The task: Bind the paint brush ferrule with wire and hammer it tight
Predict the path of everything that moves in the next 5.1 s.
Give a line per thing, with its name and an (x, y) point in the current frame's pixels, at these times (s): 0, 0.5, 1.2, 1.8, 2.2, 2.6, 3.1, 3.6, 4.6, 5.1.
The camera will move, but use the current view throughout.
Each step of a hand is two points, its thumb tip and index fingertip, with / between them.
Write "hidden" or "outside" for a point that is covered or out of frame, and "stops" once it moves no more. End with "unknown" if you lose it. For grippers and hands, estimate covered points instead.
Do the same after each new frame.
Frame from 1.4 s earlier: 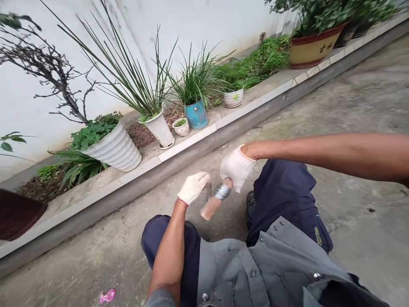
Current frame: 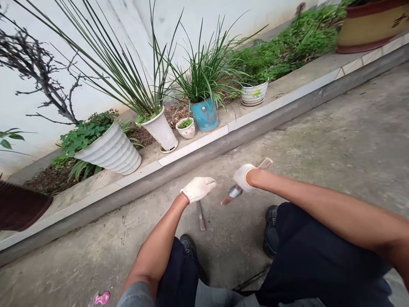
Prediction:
wooden stick with wire coil: (244, 183) (232, 163) (226, 162) (228, 196) (230, 167) (234, 198) (232, 167) (229, 199) (227, 171) (226, 159)
thin metal wire: (221, 187) (218, 176) (217, 175) (214, 191) (216, 179) (219, 194) (216, 180) (215, 194) (218, 198) (215, 175)
left hand: (216, 184)/(215, 191) (219, 186)/(218, 193) (217, 185)/(217, 193) (211, 185)/(208, 195) (216, 189)/(212, 197) (215, 192)/(212, 197) (215, 190)/(213, 199) (212, 192)/(208, 196) (215, 195)/(207, 199) (215, 189)/(214, 199)
right hand: (243, 194)/(244, 189) (231, 167)/(232, 167) (222, 169)/(227, 171) (235, 206)/(238, 201) (229, 171)/(231, 170) (243, 209)/(244, 203) (231, 172)/(234, 170) (239, 209)/(240, 204) unknown

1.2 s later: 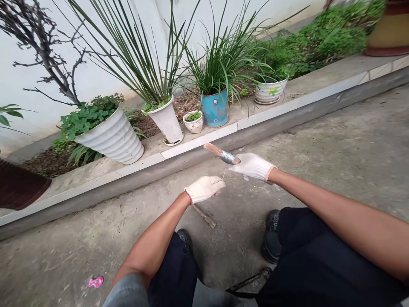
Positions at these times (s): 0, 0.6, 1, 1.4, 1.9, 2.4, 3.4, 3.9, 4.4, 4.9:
wooden stick with wire coil: (235, 160) (235, 196) (238, 166) (241, 199) (241, 167) (237, 200) (236, 170) (235, 157) (236, 159) (237, 161)
thin metal wire: (224, 173) (220, 190) (222, 177) (225, 193) (223, 179) (221, 193) (223, 198) (222, 174) (222, 196) (221, 176)
left hand: (225, 184)/(223, 193) (218, 184)/(213, 193) (222, 188)/(218, 196) (221, 191)/(217, 196) (221, 189)/(219, 198) (218, 191)/(212, 195) (221, 194)/(212, 197) (222, 189)/(219, 198) (218, 191)/(213, 196) (219, 188)/(217, 197)
right hand: (230, 168)/(235, 171) (243, 208)/(245, 203) (237, 170)/(239, 170) (251, 212)/(252, 206) (240, 171)/(241, 170) (247, 212)/(247, 206) unknown

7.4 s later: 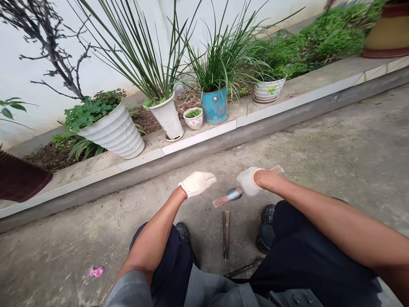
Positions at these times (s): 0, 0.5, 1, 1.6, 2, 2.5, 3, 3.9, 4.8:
wooden stick with wire coil: (245, 188) (232, 159) (242, 192) (236, 159) (241, 197) (241, 164) (242, 196) (243, 196) (240, 197)
thin metal wire: (222, 185) (217, 171) (220, 190) (219, 174) (221, 190) (221, 174) (224, 192) stops
left hand: (216, 179)/(215, 185) (219, 179)/(215, 187) (214, 185)/(211, 189) (216, 184)/(214, 192) (217, 182)/(215, 186) (217, 183)/(214, 188) (221, 186)/(215, 189) (217, 181)/(215, 184) (219, 185)/(214, 190)
right hand: (250, 195)/(248, 193) (230, 167)/(235, 167) (249, 199)/(250, 194) (234, 165)/(238, 164) (250, 207)/(250, 202) (235, 170)/(238, 168) (251, 205)/(253, 200) (250, 208)/(252, 201) (251, 205)/(250, 200)

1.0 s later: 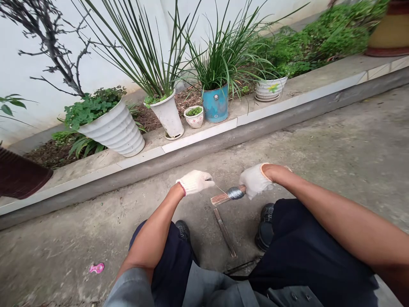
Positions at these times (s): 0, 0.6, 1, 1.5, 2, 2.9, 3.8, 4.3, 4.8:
wooden stick with wire coil: (242, 190) (236, 157) (241, 195) (241, 163) (243, 194) (243, 195) (240, 196) (236, 157) hidden
thin metal wire: (220, 188) (219, 172) (222, 189) (221, 173) (224, 190) (222, 187) (224, 189) (219, 171) (224, 193)
right hand: (249, 197)/(250, 192) (234, 163)/(238, 163) (250, 205)/(250, 201) (235, 168)/(239, 166) (251, 203)/(253, 198) (250, 207)/(252, 200) (251, 203)/(250, 198) (233, 164)/(238, 164) unknown

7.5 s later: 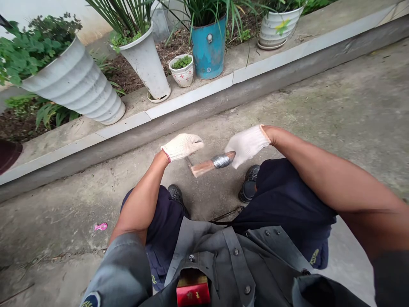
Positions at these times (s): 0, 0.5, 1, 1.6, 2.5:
wooden stick with wire coil: (229, 157) (230, 125) (229, 124) (228, 123) (239, 139)
thin metal wire: (208, 152) (208, 135) (209, 151) (206, 136) (204, 146)
left hand: (203, 144)/(198, 152) (203, 143)/(198, 152) (202, 145)/(200, 152) (202, 144)/(197, 153) (196, 150)/(191, 157)
right hand: (230, 165)/(234, 158) (225, 135)/(229, 132) unknown

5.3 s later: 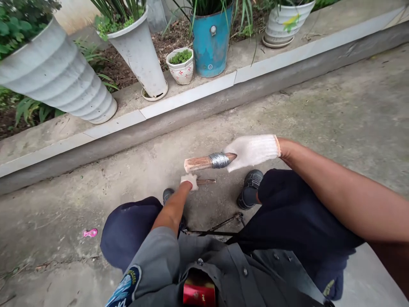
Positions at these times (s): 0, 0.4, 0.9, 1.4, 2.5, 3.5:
wooden stick with wire coil: (229, 158) (214, 153) (199, 155) stops
bare flat wooden stick: (199, 182) (196, 187) (209, 203) (204, 198) (211, 150) (218, 158)
thin metal wire: (206, 174) (192, 168) (198, 182) hidden hidden (205, 154)
left hand: (202, 188)/(201, 182) (201, 190)/(199, 187) (207, 210)/(207, 208) (215, 196)/(209, 197) (207, 165)/(205, 168) (195, 148)/(193, 153)
right hand: (229, 170)/(236, 163) (213, 163)/(217, 162) (203, 148)/(207, 146) (219, 192)/(214, 183) (207, 150)/(209, 165) (226, 160)/(227, 156)

